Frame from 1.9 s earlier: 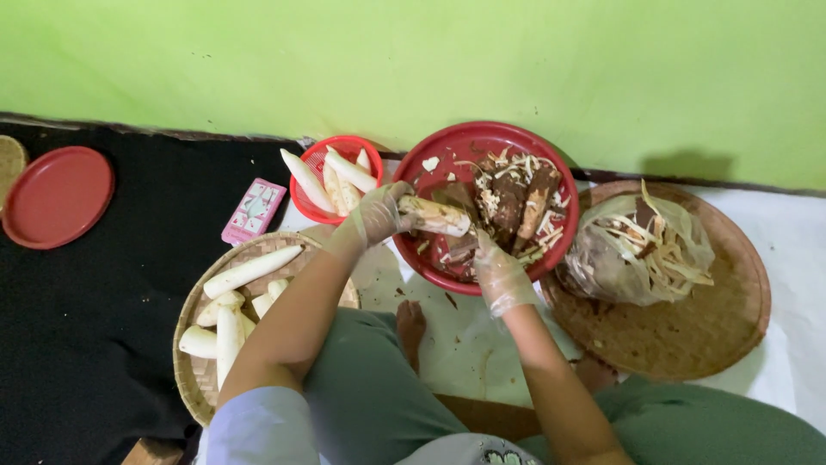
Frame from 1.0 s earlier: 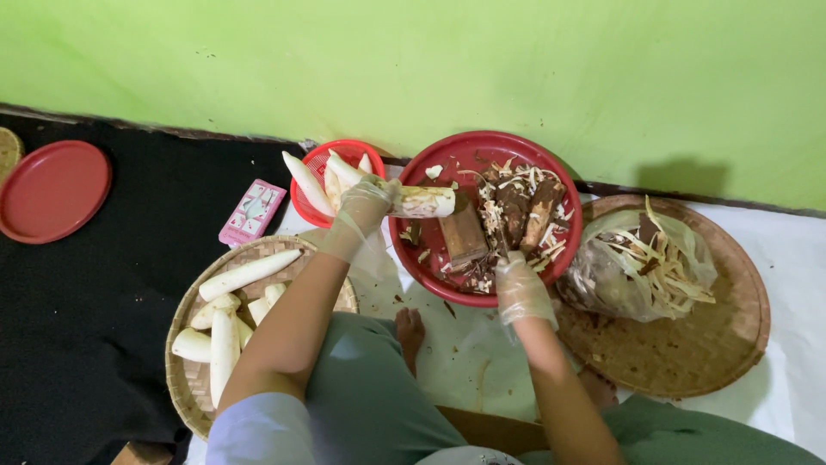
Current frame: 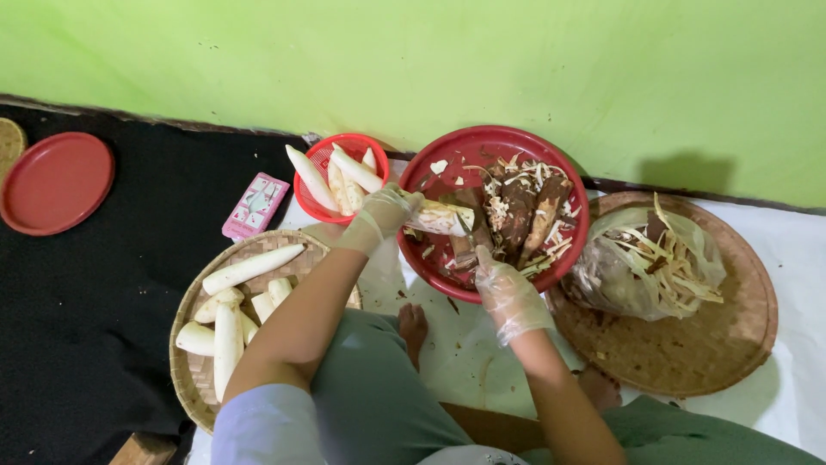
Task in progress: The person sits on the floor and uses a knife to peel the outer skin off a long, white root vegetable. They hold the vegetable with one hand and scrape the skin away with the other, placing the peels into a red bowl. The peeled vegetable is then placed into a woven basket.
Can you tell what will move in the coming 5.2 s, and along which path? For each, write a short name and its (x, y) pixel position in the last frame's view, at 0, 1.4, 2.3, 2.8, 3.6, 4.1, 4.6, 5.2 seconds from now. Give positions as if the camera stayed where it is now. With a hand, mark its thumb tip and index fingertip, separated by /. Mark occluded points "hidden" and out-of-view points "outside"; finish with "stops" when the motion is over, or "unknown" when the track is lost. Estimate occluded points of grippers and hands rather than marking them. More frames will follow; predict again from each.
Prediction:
partly peeled cassava root: (434, 216) (435, 216) (444, 219) (446, 218) (452, 219) (446, 217) stops
knife: (467, 232) (467, 230) (468, 232) (472, 223) (487, 223) (487, 221) (473, 222) (470, 221)
left hand: (414, 218)/(413, 206) (414, 215)/(419, 207) (416, 222)/(422, 219) (425, 224)/(435, 224) (427, 220)/(435, 222) (419, 222)/(427, 218) stops
right hand: (483, 273)/(479, 259) (477, 263)/(490, 260) (487, 273)/(481, 248) (490, 269)/(487, 244) (536, 306)/(536, 281) (536, 303)/(538, 277) (502, 269)/(506, 242) (475, 262)/(479, 237)

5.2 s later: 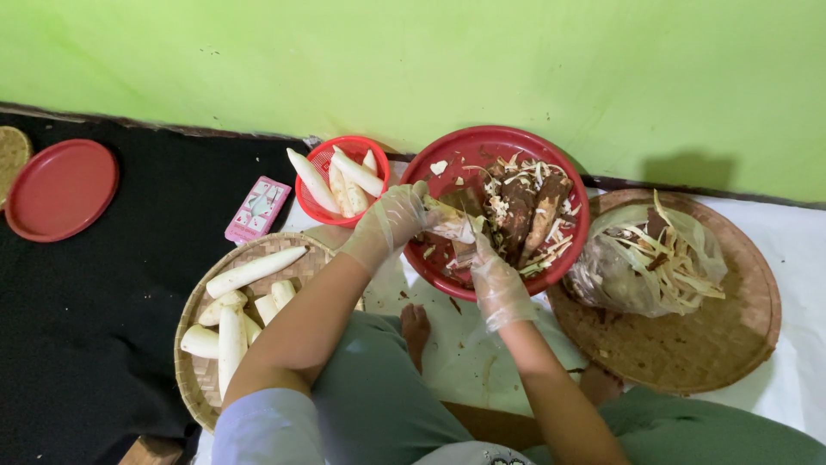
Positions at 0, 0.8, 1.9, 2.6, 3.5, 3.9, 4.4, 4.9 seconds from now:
knife: (471, 225) (483, 223) (474, 228) (478, 222) (474, 226) (478, 228) (478, 241) (474, 242)
left hand: (429, 230)/(423, 220) (432, 234)/(421, 218) (439, 218)/(423, 205) (427, 225)/(417, 215) (429, 223)/(419, 202) (427, 222)/(418, 200) (417, 224)/(410, 201) (403, 229)/(423, 212)
right hand: (476, 266)/(480, 240) (491, 263)/(490, 243) (486, 267)/(485, 239) (492, 268)/(490, 247) (482, 275)/(482, 266) (506, 245)/(486, 250) (489, 282)/(494, 271) (491, 272)/(497, 276)

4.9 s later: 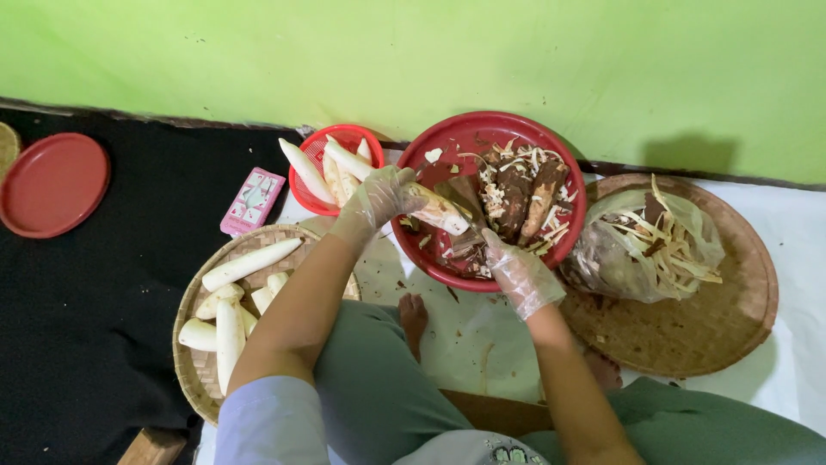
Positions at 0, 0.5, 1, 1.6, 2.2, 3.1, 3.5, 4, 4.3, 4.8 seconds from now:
left hand: (401, 209)/(421, 191) (427, 215)/(411, 196) (421, 205)/(403, 185) (419, 204)/(405, 184) (423, 204)/(407, 186) (402, 208)/(414, 206) (399, 208)/(409, 202) (421, 202)/(401, 215) (421, 206)/(400, 215) (412, 195)/(401, 204)
right hand: (490, 249)/(496, 253) (468, 264)/(485, 254) (492, 258)/(493, 238) (493, 260)/(502, 256) (506, 256)/(520, 267) (485, 249)/(479, 248) (479, 252)/(475, 254) stops

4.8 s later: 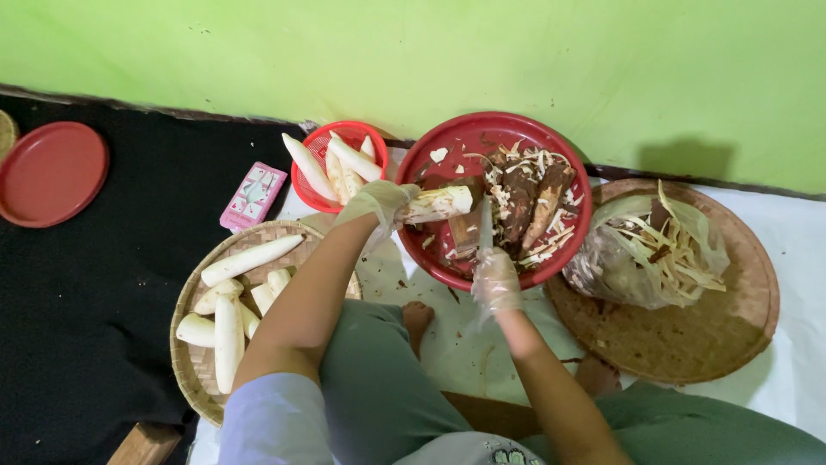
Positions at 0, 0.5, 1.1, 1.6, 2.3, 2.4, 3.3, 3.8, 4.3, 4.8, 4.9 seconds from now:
knife: (487, 225) (474, 218) (498, 218) (490, 226) (489, 226) (488, 225) (487, 220) (513, 214) (487, 216) (490, 206) (487, 206)
left hand: (418, 192)/(406, 201) (422, 193)/(406, 197) (419, 207)/(422, 202) (422, 216)/(410, 200) (410, 220)/(414, 201) (408, 220)/(413, 201) (415, 206)/(420, 207) (421, 205)/(415, 201) (417, 203)/(417, 204) stops
right hand: (482, 250)/(475, 252) (485, 245)/(477, 253) (501, 246)/(495, 249) (500, 252)/(504, 258) (503, 254)/(503, 249) (511, 246)/(500, 240) (490, 247)/(517, 266) (519, 234)/(516, 216) (516, 252)/(514, 236) (500, 243)/(508, 238) (497, 240)/(508, 239)

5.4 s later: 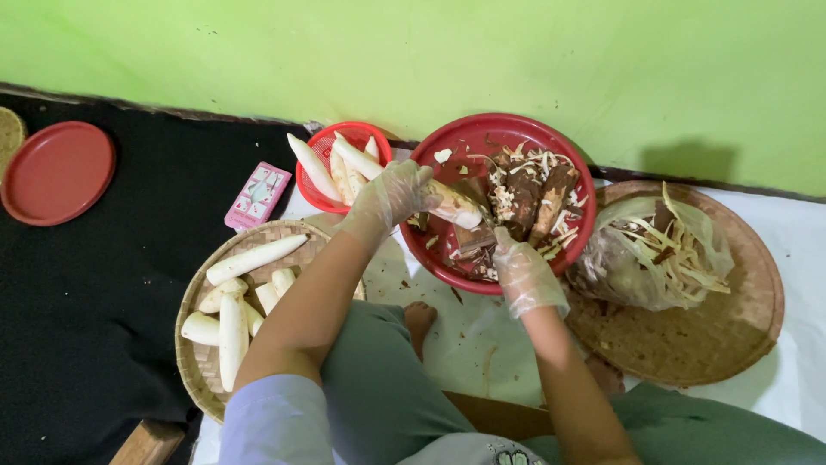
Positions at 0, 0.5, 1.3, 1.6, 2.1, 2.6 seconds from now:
left hand: (425, 219)/(424, 206) (423, 207)/(414, 207) (402, 208)/(425, 201) (409, 206)/(423, 196) (428, 212)/(418, 205) (406, 202)/(422, 192)
right hand: (496, 263)/(500, 261) (484, 269)/(507, 271) (508, 268)/(520, 277) (491, 255)/(500, 264) (490, 258)/(498, 280) (507, 232)/(509, 276)

